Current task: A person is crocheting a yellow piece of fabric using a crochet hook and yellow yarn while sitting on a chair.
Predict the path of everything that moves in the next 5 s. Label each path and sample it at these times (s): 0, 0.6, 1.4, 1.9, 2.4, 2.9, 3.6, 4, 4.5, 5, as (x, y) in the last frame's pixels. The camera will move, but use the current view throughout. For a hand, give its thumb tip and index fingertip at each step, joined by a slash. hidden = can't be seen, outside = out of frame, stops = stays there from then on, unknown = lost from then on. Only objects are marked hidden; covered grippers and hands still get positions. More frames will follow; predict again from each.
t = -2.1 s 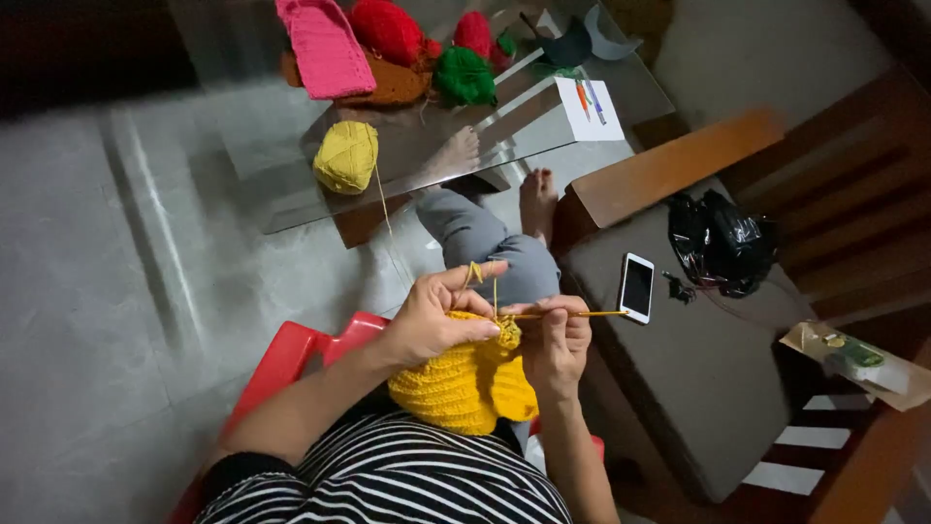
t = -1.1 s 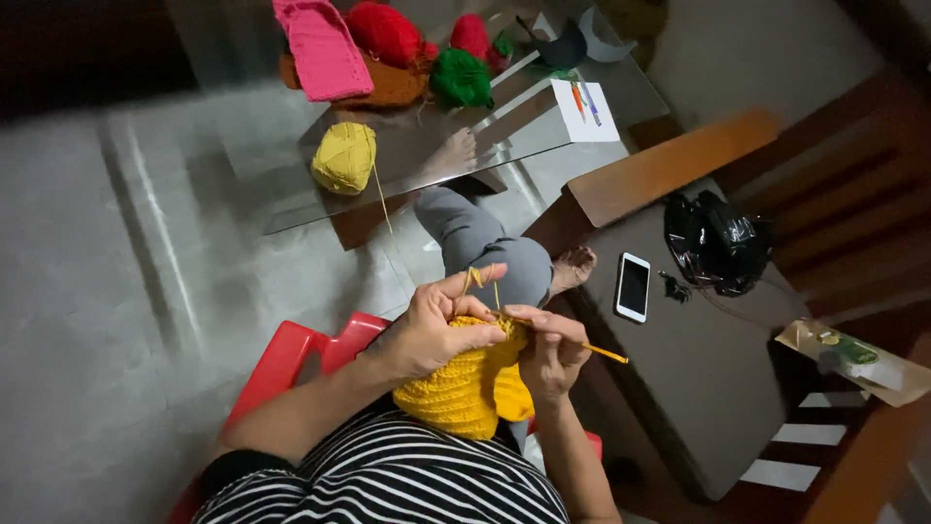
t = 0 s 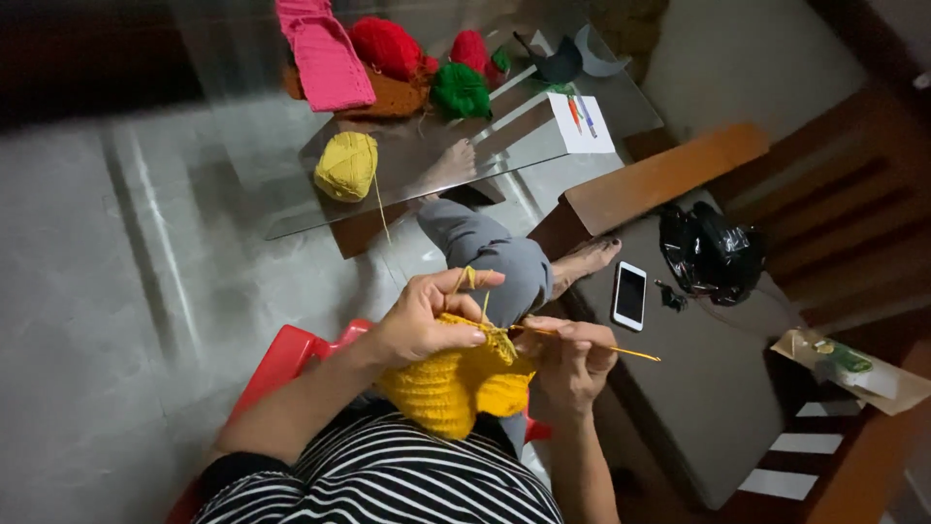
yellow crocheted fabric: (452, 383) (452, 369) (452, 371) (449, 370) (457, 370) (468, 370) (488, 353) (487, 391) (472, 390) (462, 382)
gold crochet hook: (585, 342) (573, 326) (575, 331) (559, 346) (548, 350) (533, 362) (515, 365) (532, 363) (514, 350) (564, 330)
left hand: (482, 342)/(501, 279) (487, 321)/(499, 296) (488, 326)/(499, 305) (487, 325)/(499, 299) (485, 326)/(463, 227) (463, 318)/(445, 334) (500, 344)/(520, 268) (495, 348)/(504, 272) (482, 344)/(483, 283) (500, 347)/(513, 288)
right hand: (588, 344)/(565, 334) (568, 321)/(547, 318) (563, 321)/(546, 318) (534, 333)/(519, 324) (527, 322)/(518, 308) (512, 347)/(508, 341) (500, 343)/(508, 334) (515, 349)/(522, 341) (502, 327)/(504, 320) (563, 322)/(542, 319)

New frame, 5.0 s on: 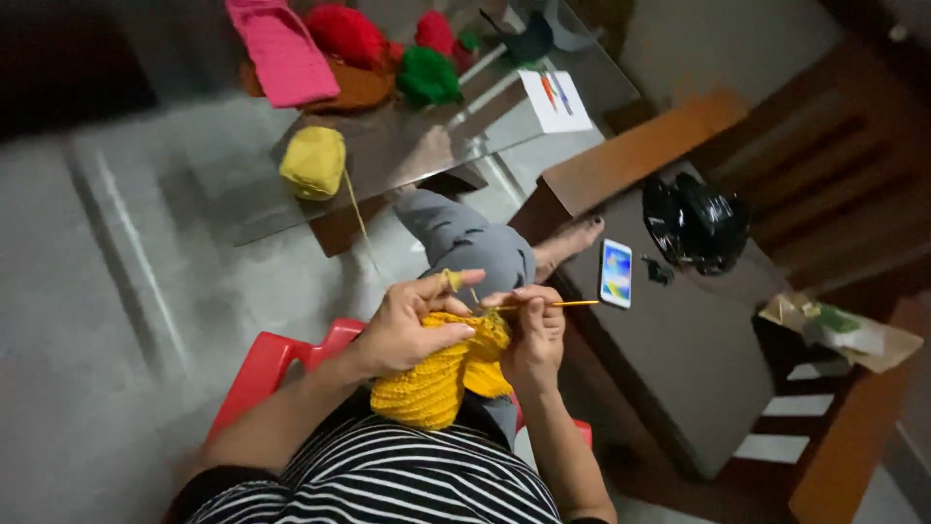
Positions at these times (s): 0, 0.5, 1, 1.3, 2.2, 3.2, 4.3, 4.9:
gold crochet hook: (541, 306) (542, 304) (500, 332) (507, 340) (522, 335) (493, 320) (537, 319) (496, 325)
left hand: (475, 334)/(482, 270) (465, 329)/(479, 275) (461, 301)/(474, 267) (474, 315)/(471, 268) (471, 323)/(458, 244) (473, 332)/(442, 233) (473, 331)/(474, 248) (478, 331)/(468, 254)
right hand: (539, 297)/(518, 296) (538, 297)/(517, 297) (476, 322)/(458, 309) (489, 331)/(477, 316) (497, 325)/(488, 310) (471, 328)/(473, 321) (526, 315)/(509, 313) (509, 361)/(477, 316)

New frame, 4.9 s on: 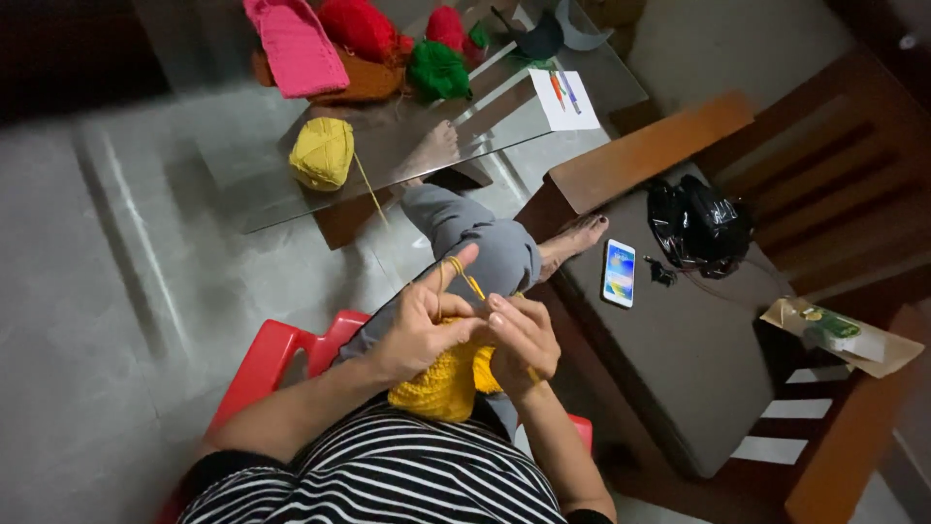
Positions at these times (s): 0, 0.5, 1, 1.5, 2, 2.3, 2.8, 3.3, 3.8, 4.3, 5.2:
yellow crocheted fabric: (444, 380) (444, 371) (429, 378) (430, 378) (436, 377) (440, 383) (440, 373) (436, 370) (426, 370) (435, 379) (435, 369)
gold crochet hook: (503, 329) (548, 349) (560, 351) (549, 360) (530, 362) (522, 349) (532, 358) (540, 364) (537, 368) (537, 325) (558, 319)
left hand: (485, 334)/(481, 258) (480, 323)/(470, 240) (466, 335)/(494, 275) (477, 347)/(483, 252) (484, 340)/(479, 245) (489, 331)/(471, 241) (484, 323)/(473, 241) (477, 319)/(481, 254) (459, 320)/(482, 282) (493, 345)/(496, 272) (479, 337)/(489, 271)
right hand: (513, 364)/(485, 319) (522, 339)/(513, 323) (543, 351)/(529, 337) (522, 355)/(512, 342) (500, 335)/(497, 337) (503, 336)/(491, 333) (511, 348)/(505, 336) (521, 353)/(514, 338) (527, 368)/(498, 355) (516, 310)/(502, 307) (556, 315)/(533, 309)

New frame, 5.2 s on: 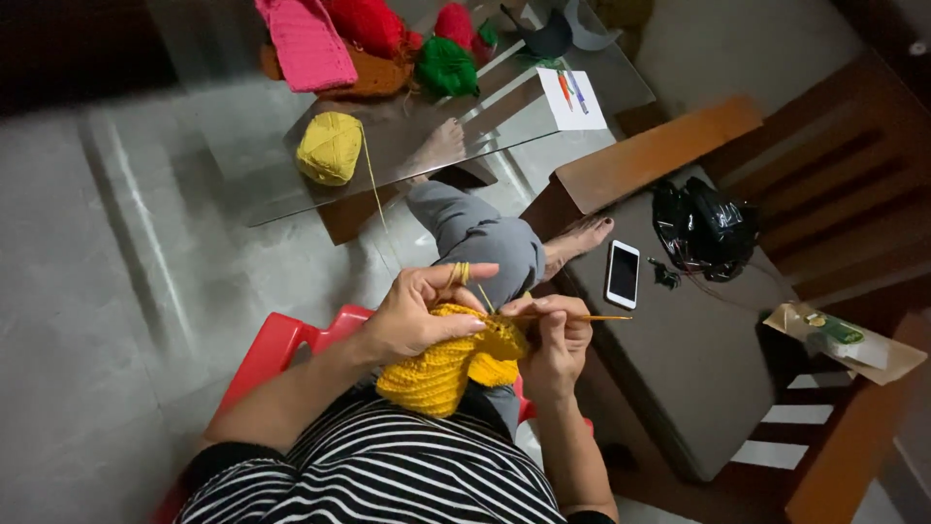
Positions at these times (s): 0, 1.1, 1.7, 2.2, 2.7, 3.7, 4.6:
gold crochet hook: (564, 317) (519, 349) (555, 328) (558, 316) (514, 327) (563, 323) (571, 321)
left hand: (486, 332)/(498, 267) (492, 330)/(492, 262) (481, 315)/(491, 282) (490, 350)/(502, 259) (484, 336)/(493, 257) (486, 332)/(503, 284) (473, 323)/(428, 332)
right hand: (563, 313)/(540, 307) (497, 340)/(497, 333) (558, 327)/(530, 322) (551, 308)/(531, 306) (488, 324)/(496, 322) (565, 325)/(541, 321) (577, 318)/(557, 321)

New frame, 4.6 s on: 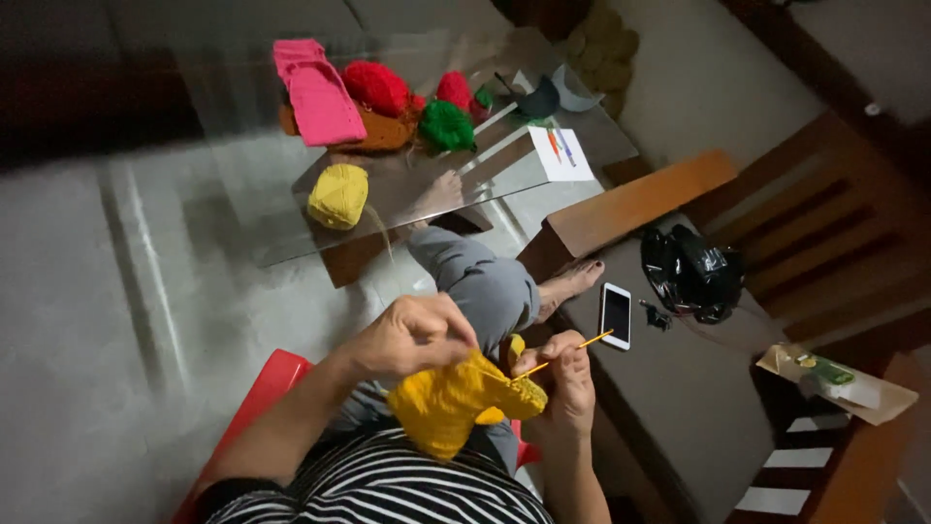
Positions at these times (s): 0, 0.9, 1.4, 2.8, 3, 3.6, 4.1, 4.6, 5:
yellow crocheted fabric: (454, 400) (442, 403) (449, 406) (440, 408) (446, 409) (443, 400) (424, 404) (435, 407) (441, 398)
gold crochet hook: (561, 355) (539, 361) (504, 360) (536, 382) (529, 379) (540, 381) (549, 392) (531, 355) (551, 340)
left hand: (469, 355)/(427, 364) (486, 366)/(474, 271) (480, 358)/(467, 275) (485, 364)/(479, 280) (488, 359)/(481, 282) (480, 345)/(473, 282) (457, 351)/(479, 308) (486, 372)/(493, 303) (455, 384)/(478, 304)
right hand: (567, 352)/(548, 355) (534, 358)/(519, 350) (484, 356)/(486, 355) (510, 372)/(504, 358) (511, 370)/(504, 354) (519, 367)/(514, 354) (529, 381)/(517, 368) (526, 350)/(513, 343) (539, 330)/(523, 328)

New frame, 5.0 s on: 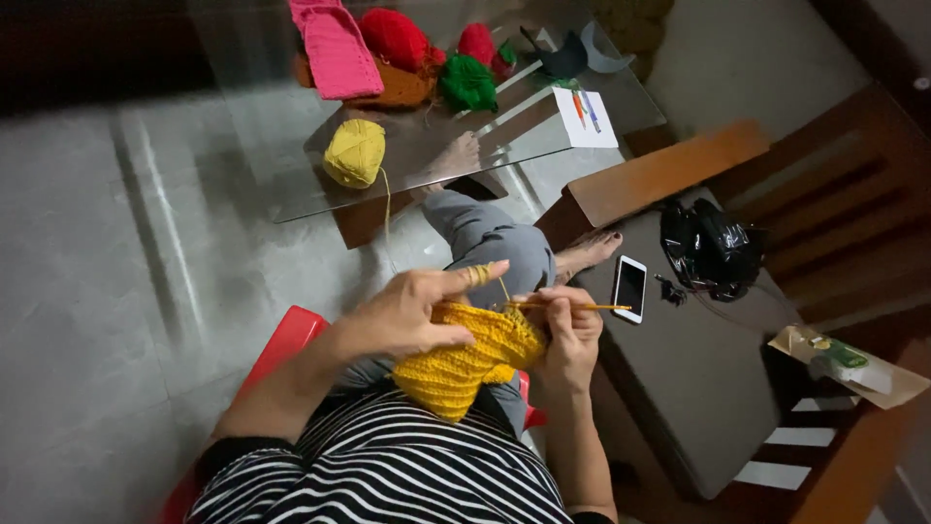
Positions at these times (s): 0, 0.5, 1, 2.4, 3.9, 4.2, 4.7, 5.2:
gold crochet hook: (570, 307) (552, 334) (568, 321) (563, 362) (565, 316) (573, 326) (560, 337) (526, 346)
left hand: (473, 345)/(500, 267) (506, 338)/(512, 264) (484, 328)/(503, 264) (489, 318)/(496, 253) (495, 325)/(503, 255) (490, 320)/(501, 258) (484, 318)/(496, 256) (504, 326)/(498, 255)
right hand: (558, 296)/(542, 294) (549, 336)/(535, 318) (570, 315)/(546, 309) (542, 352)/(521, 330) (572, 315)/(546, 310) (578, 322)/(551, 317) (560, 331)/(546, 324) (505, 336)/(506, 332)

